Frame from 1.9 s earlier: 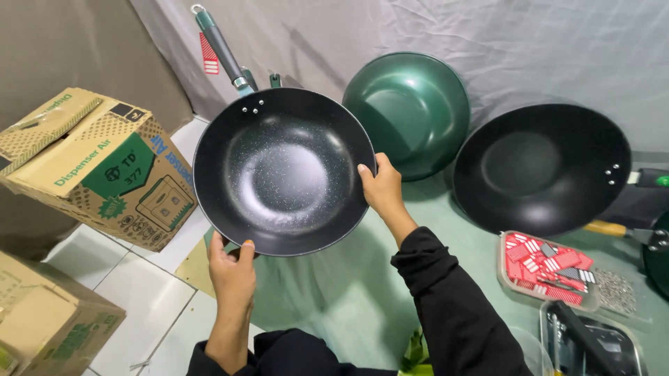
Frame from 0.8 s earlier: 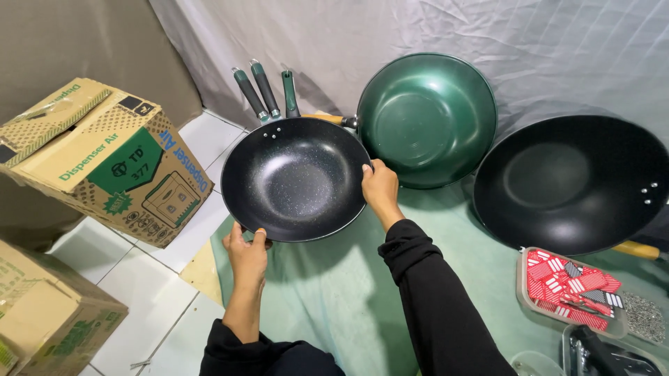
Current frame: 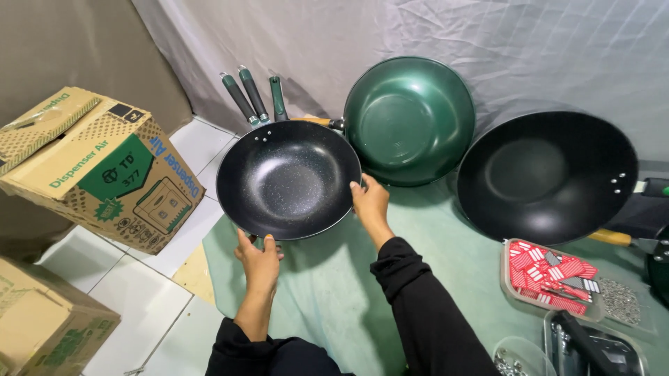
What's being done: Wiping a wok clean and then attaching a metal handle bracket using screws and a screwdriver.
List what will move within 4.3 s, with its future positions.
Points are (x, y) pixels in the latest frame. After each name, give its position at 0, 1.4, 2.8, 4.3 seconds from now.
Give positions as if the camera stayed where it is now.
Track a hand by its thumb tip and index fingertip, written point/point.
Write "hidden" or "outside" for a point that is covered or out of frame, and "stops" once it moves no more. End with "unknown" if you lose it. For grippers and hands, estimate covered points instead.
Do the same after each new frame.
left hand: (269, 238)/(240, 233) outside outside outside
right hand: (349, 186)/(358, 177) outside outside outside

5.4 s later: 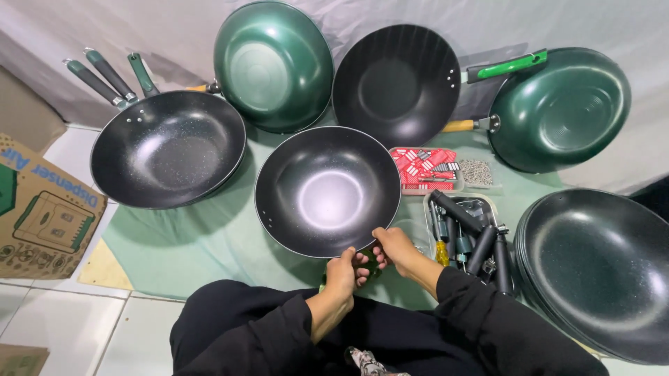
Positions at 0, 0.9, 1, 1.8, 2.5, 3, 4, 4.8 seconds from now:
handleless wok, black inside and green outside: (328, 192) (328, 181) (327, 180) (337, 188) (341, 184) stops
metal handle bracket: hidden hidden hidden hidden hidden hidden (453, 232) (375, 202)
left hand: (350, 250)/(361, 259) (347, 242)/(359, 250) (347, 237)/(357, 244) (346, 242)/(346, 242) (394, 243)/(398, 242) (463, 267)/(470, 267) (449, 257)/(445, 235) (367, 201)/(374, 181)
right hand: (376, 233)/(374, 246) (393, 189)/(402, 186) (386, 193)/(390, 183) (395, 225)/(388, 229) (473, 203)/(466, 198) (474, 255)/(472, 253) (467, 220)/(458, 222) (387, 201)/(383, 190)

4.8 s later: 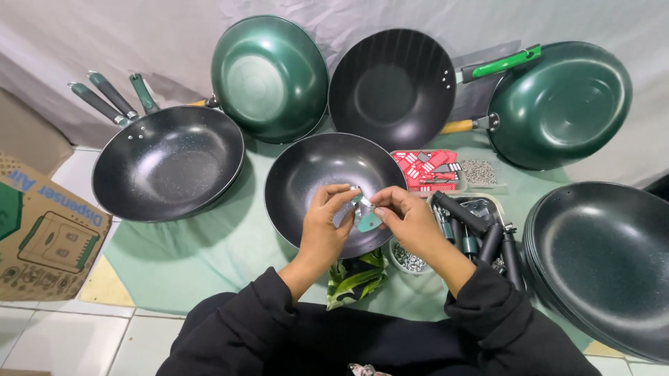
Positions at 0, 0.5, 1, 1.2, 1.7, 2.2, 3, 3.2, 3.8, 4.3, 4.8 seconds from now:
left hand: (355, 211)/(360, 191) (351, 209)/(360, 205) (362, 223)/(361, 218) (365, 224)/(362, 221) (358, 220)/(351, 210) (363, 235)/(368, 212) (367, 237)/(365, 212) (366, 237)/(366, 212) (360, 225)/(362, 221) (344, 218)/(355, 203) (362, 226)/(362, 219)
right hand: (376, 211)/(372, 200) (380, 205)/(368, 202) (373, 210)/(368, 209) (373, 209)/(367, 213) (373, 213)/(374, 200) (372, 220)/(368, 211) (383, 206)/(384, 189) (386, 202)/(387, 184) (375, 209)/(378, 195) (377, 209)/(380, 191) (374, 215)/(372, 209)

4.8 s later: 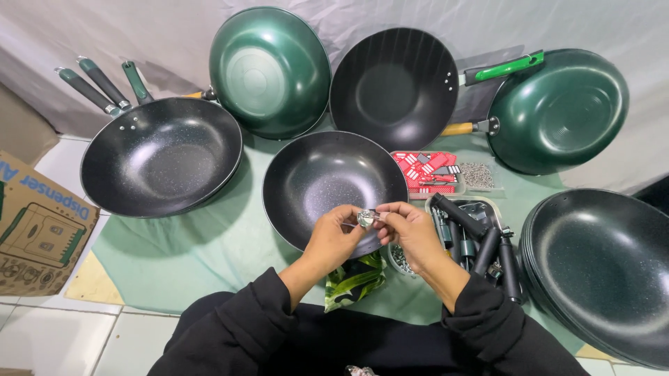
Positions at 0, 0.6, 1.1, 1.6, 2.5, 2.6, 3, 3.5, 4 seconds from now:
metal handle bracket: (367, 218) (355, 207) (362, 208) (372, 215) (366, 219) (363, 217) (344, 229) (337, 235) (333, 225)
left hand: (369, 226)/(369, 218) (356, 211)/(357, 219) (362, 220)/(359, 222) (364, 220)/(362, 222) (359, 237)/(355, 233) (352, 245)/(348, 237) (328, 262)/(327, 246) (321, 251)/(325, 254) (318, 243)/(323, 239)
right hand: (381, 214)/(378, 208) (377, 213)/(370, 217) (366, 221)/(365, 222) (368, 226)/(367, 218) (371, 238)/(356, 228) (370, 236)/(354, 227) (353, 257)/(354, 247) (346, 262)/(347, 250) (338, 240)/(339, 243)

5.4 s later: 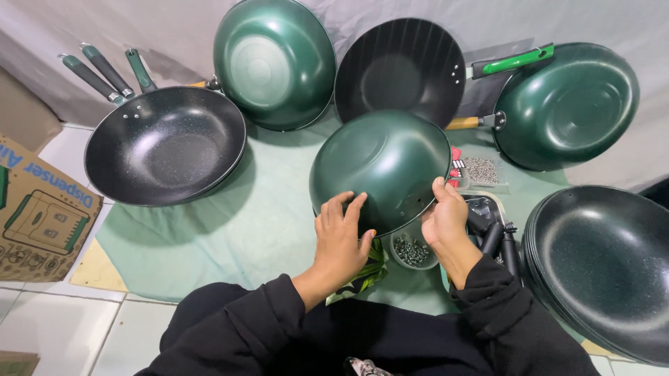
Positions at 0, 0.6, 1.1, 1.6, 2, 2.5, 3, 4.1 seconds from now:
handleless wok, black inside and green outside: (380, 172) (347, 184) (343, 185) (338, 181) stops
metal handle bracket: hidden (389, 233) (383, 239) (382, 237) (394, 247) (391, 233) (386, 221) (375, 212)
left hand: (371, 230)/(364, 195) (373, 239)/(373, 244) (350, 229)/(366, 247) (346, 224)/(356, 236) (342, 214)/(354, 229) (347, 211)/(354, 217) (345, 216)/(352, 221) (349, 211)/(358, 224)
right hand: (443, 180)/(436, 177) (401, 203)/(391, 216) (396, 208)/(385, 220) (394, 206)/(382, 221) (379, 221)/(383, 238) (393, 231)/(382, 227) (392, 219)/(386, 211) (373, 221)/(380, 224)

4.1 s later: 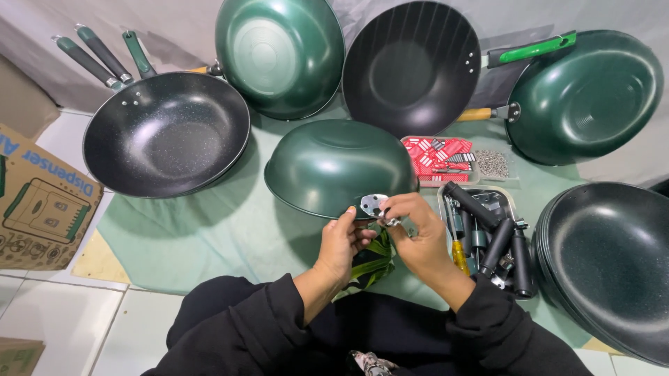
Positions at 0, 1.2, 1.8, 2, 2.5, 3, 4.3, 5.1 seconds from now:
metal handle bracket: (379, 209) (360, 210) (360, 209) (362, 212) (361, 213) (361, 213) (381, 204) (362, 217)
left hand: (352, 205)/(361, 219) (355, 206)/(358, 211) (355, 202)/(358, 207) (356, 205)/(359, 209) (355, 206)/(358, 210) (350, 207)/(358, 219) (335, 202)/(355, 213) (356, 213)/(356, 213)
right hand: (377, 218)/(385, 221) (376, 224)/(366, 229) (376, 230)/(363, 232) (384, 229)/(368, 230) (363, 240)/(360, 226) (364, 238)/(359, 228) (384, 227)/(381, 218) (360, 243)/(359, 232)

